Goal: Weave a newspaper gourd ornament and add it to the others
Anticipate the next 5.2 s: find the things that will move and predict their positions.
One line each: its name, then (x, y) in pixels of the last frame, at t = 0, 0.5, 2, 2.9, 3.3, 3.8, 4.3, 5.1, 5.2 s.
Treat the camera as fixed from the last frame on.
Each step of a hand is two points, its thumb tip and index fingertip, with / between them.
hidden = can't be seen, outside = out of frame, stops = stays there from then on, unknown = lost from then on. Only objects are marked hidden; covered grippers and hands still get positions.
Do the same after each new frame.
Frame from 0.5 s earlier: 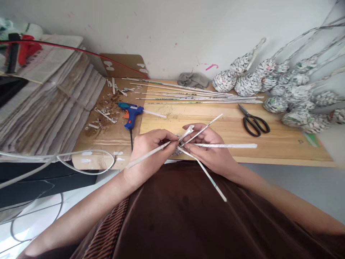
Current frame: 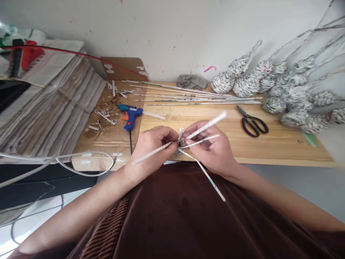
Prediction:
left hand: (175, 144)/(179, 142) (178, 146)/(184, 148) (177, 139)/(179, 143) (176, 144)/(179, 147) (176, 143)/(178, 145) (179, 144)/(182, 147) (179, 144)/(181, 143) (183, 147)/(184, 138) (184, 147)/(184, 139)
right hand: (186, 140)/(188, 134) (180, 139)/(183, 140) (188, 147)/(185, 149) (185, 142)/(188, 145) (193, 154)/(185, 150) (188, 147)/(183, 149) (187, 144)/(184, 145) stops

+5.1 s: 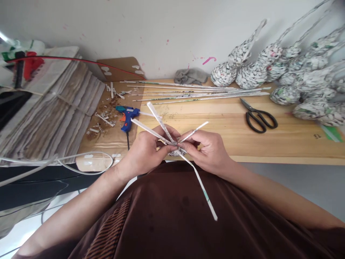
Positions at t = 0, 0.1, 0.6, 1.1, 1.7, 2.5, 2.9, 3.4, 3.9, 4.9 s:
left hand: (177, 147)/(178, 138) (178, 147)/(178, 138) (180, 147)/(180, 144) (179, 148)/(179, 148) (178, 146)/(176, 148) (177, 144)/(179, 148) (179, 140)/(175, 142) (183, 137)/(180, 138) (179, 139)/(182, 138) (178, 139)/(181, 139)
right hand: (180, 143)/(178, 147) (180, 143)/(178, 147) (184, 142)/(179, 144) (189, 147)/(191, 153) (184, 153)/(184, 147) (184, 154)/(185, 161) (190, 151)/(184, 147) (185, 142)/(187, 141) (190, 142)/(187, 140) (187, 130)/(191, 133)

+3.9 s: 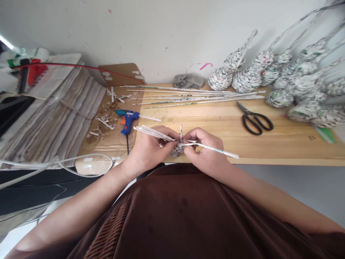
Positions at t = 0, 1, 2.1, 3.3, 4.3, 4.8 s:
left hand: (178, 141)/(180, 140) (176, 141)/(180, 142) (180, 146)/(179, 146) (176, 144)/(176, 143) (178, 150)/(184, 147) (180, 150)/(183, 146)
right hand: (188, 144)/(185, 142) (185, 133)/(189, 136) (176, 128)/(180, 132) (181, 147)/(169, 150) (176, 138)/(180, 140) (183, 144)/(180, 143)

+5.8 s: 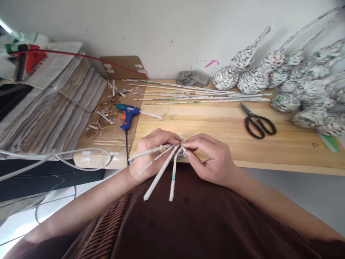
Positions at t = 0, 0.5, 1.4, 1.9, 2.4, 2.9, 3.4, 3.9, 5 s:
partly woven newspaper gourd with loose strands: (181, 151) (179, 153) (177, 153) (177, 155) (176, 158) stops
left hand: (181, 149)/(180, 146) (181, 148)/(179, 143) (175, 150)/(175, 144) (174, 150)/(176, 147) (178, 152)/(176, 148) (178, 156)/(176, 150) (176, 152)/(177, 149) (177, 155)/(176, 152) (175, 153)/(174, 155)
right hand: (188, 151)/(182, 148) (182, 149)/(183, 143) (184, 141)/(181, 144) (181, 143)/(182, 147) (182, 149)/(186, 150) (181, 150)/(183, 152) (183, 152)/(183, 150) (183, 155)/(183, 153) (186, 154)/(179, 154)

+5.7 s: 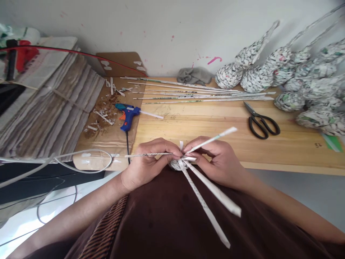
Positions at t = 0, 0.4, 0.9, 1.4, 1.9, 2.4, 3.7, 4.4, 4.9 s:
partly woven newspaper gourd with loose strands: (179, 163) (180, 163) (181, 163) (180, 165) (181, 162) (182, 163) (177, 159) (177, 157) (178, 155)
left hand: (178, 155)/(182, 156) (179, 154)/(180, 156) (181, 156)/(183, 144) (180, 156)/(179, 159) (178, 155)/(177, 159) (180, 159)/(180, 162) (181, 153)/(183, 148) (182, 150)/(183, 149) (182, 146)/(180, 149)
right hand: (189, 155)/(185, 155) (185, 154)/(179, 158) (181, 155)/(186, 150) (189, 158)/(184, 161) (190, 161)/(191, 163) (191, 156)/(195, 159) (187, 152)/(187, 156) (186, 153)/(186, 154) (184, 152)/(184, 152)

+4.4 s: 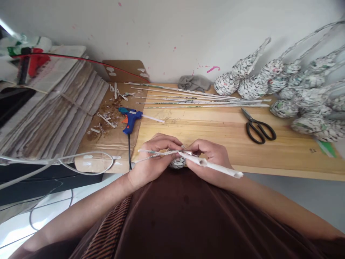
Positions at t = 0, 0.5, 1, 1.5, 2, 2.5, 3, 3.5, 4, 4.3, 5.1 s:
left hand: (183, 153)/(184, 152) (182, 149)/(181, 152) (182, 152)/(183, 152) (179, 146)/(178, 147) (180, 147)/(180, 147) (182, 149)/(181, 148) (180, 151)/(181, 151) (180, 152)/(182, 154) (183, 155)/(185, 158) (182, 155)/(183, 157) (184, 151)/(181, 152)
right hand: (187, 156)/(186, 157) (185, 155)/(185, 155) (188, 153)/(185, 155) (185, 149)/(188, 141) (187, 148)/(188, 151) (186, 147)/(187, 148) (186, 151)/(188, 152) (185, 151)/(187, 151) (184, 156)/(187, 155) (183, 156)/(188, 155) (186, 150)/(191, 160)

